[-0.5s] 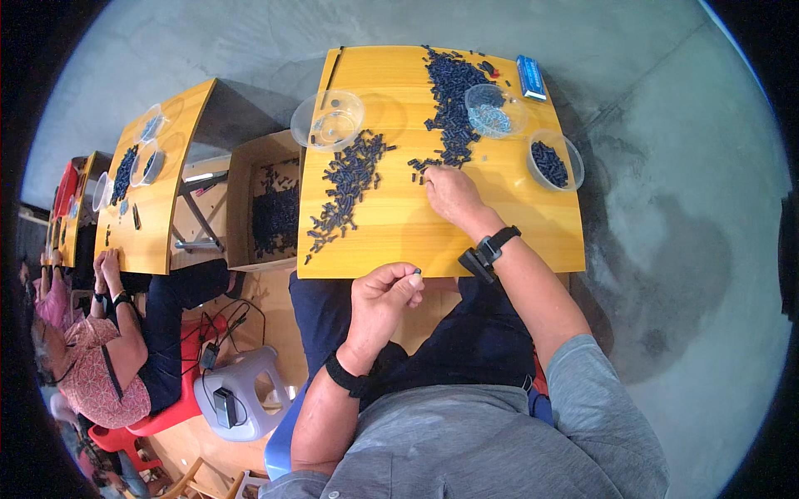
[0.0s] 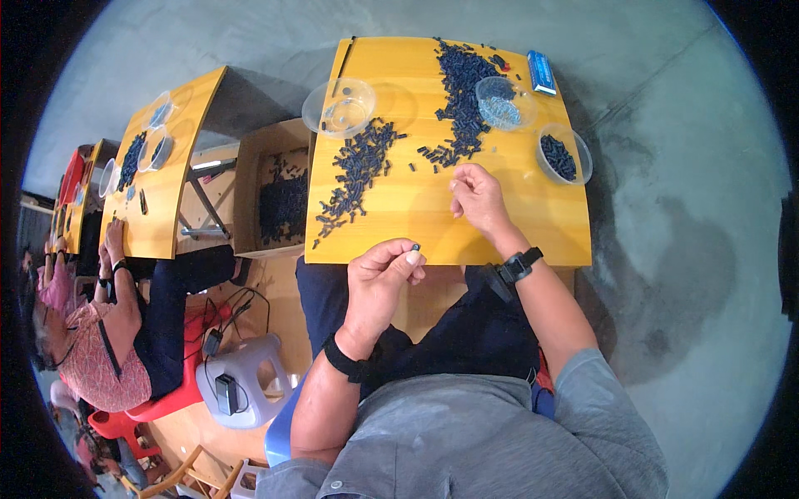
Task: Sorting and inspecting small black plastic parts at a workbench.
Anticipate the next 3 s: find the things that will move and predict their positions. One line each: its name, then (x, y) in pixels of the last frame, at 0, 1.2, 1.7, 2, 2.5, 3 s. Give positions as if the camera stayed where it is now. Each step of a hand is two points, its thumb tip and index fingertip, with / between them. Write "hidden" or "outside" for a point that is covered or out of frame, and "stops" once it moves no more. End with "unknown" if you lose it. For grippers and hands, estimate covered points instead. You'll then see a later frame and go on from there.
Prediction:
small black plastic part: (416, 247) (420, 254) (421, 257) (423, 261) (427, 254) (436, 274)
left hand: (412, 255)/(416, 249) (417, 261)/(427, 257) (417, 264)/(429, 260) (418, 265)/(430, 264) (426, 266)/(427, 255) (435, 285)/(445, 282)
right hand: (452, 185)/(451, 185) (432, 249)/(426, 246) (432, 254)/(426, 253) (436, 259)/(429, 256) (450, 229)/(437, 273) (430, 247)/(448, 298)

